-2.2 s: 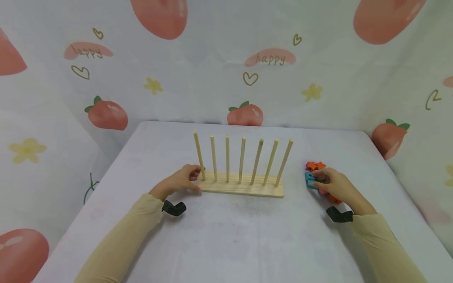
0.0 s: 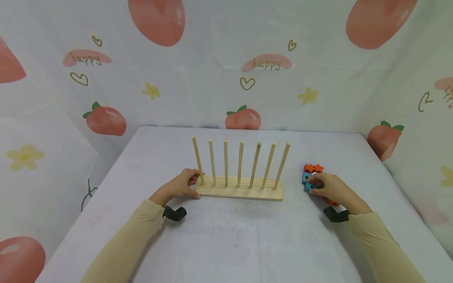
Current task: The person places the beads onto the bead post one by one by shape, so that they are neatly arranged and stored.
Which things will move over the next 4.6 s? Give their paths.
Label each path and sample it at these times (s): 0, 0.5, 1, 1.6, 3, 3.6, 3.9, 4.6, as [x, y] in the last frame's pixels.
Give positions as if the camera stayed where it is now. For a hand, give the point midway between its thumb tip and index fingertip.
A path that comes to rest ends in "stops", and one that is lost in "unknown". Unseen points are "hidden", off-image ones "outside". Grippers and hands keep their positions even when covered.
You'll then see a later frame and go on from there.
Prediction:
blue semicircular bead: [310, 187] [309, 178] [308, 172] [308, 162] [252, 122] [226, 128] [224, 133] [224, 139]
right hand: [307, 190] [307, 180] [306, 175] [304, 164] [248, 124] [222, 129] [219, 134] [220, 139]

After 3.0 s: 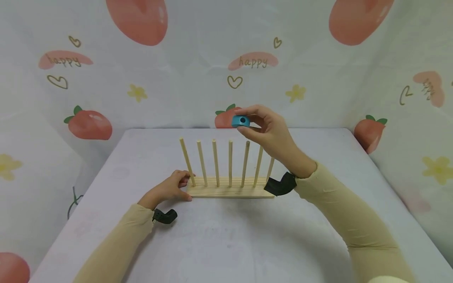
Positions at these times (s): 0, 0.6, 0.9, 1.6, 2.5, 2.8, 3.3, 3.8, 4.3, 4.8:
blue semicircular bead: [241, 121] [215, 128] [213, 133] [213, 139] [215, 149] [218, 185] stops
right hand: [236, 123] [210, 129] [207, 134] [208, 139] [208, 140] [208, 139] [221, 128] [277, 120] [294, 138] [296, 164]

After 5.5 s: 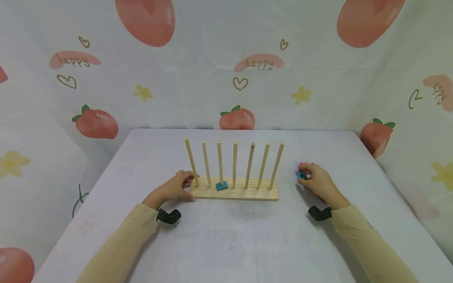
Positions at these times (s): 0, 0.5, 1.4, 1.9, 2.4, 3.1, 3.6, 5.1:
blue semicircular bead: [301, 175] [301, 177] [299, 172] [297, 170] [297, 167] [298, 162] [303, 152] [281, 138]
right hand: [298, 175] [297, 177] [297, 174] [296, 172] [295, 169] [296, 162] [301, 153] [277, 139]

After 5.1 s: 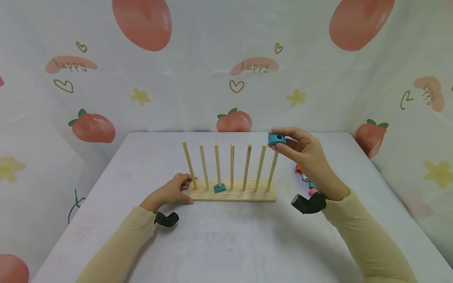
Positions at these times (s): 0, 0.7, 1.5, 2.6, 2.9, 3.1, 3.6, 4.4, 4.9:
blue semicircular bead: [277, 139] [251, 133] [223, 131] [216, 142] [216, 142] [217, 160] [220, 186] stops
right hand: [273, 140] [249, 134] [220, 132] [211, 140] [212, 141] [211, 141] [218, 137] [287, 126] [300, 142]

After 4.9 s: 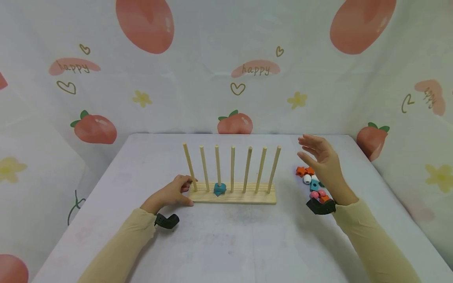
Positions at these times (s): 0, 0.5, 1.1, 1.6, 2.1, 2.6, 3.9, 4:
right hand: [301, 145] [303, 159] [308, 173] [314, 180] [311, 184] stops

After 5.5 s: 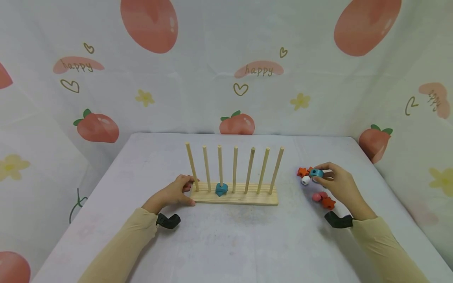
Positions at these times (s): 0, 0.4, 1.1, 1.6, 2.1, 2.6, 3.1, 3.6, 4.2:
blue semicircular bead: [316, 173] [310, 165] [303, 150] [290, 139] [269, 135] [247, 135] [227, 134] [222, 138] [220, 143]
right hand: [314, 175] [307, 166] [301, 152] [290, 141] [267, 137] [245, 136] [225, 135] [219, 139] [216, 144]

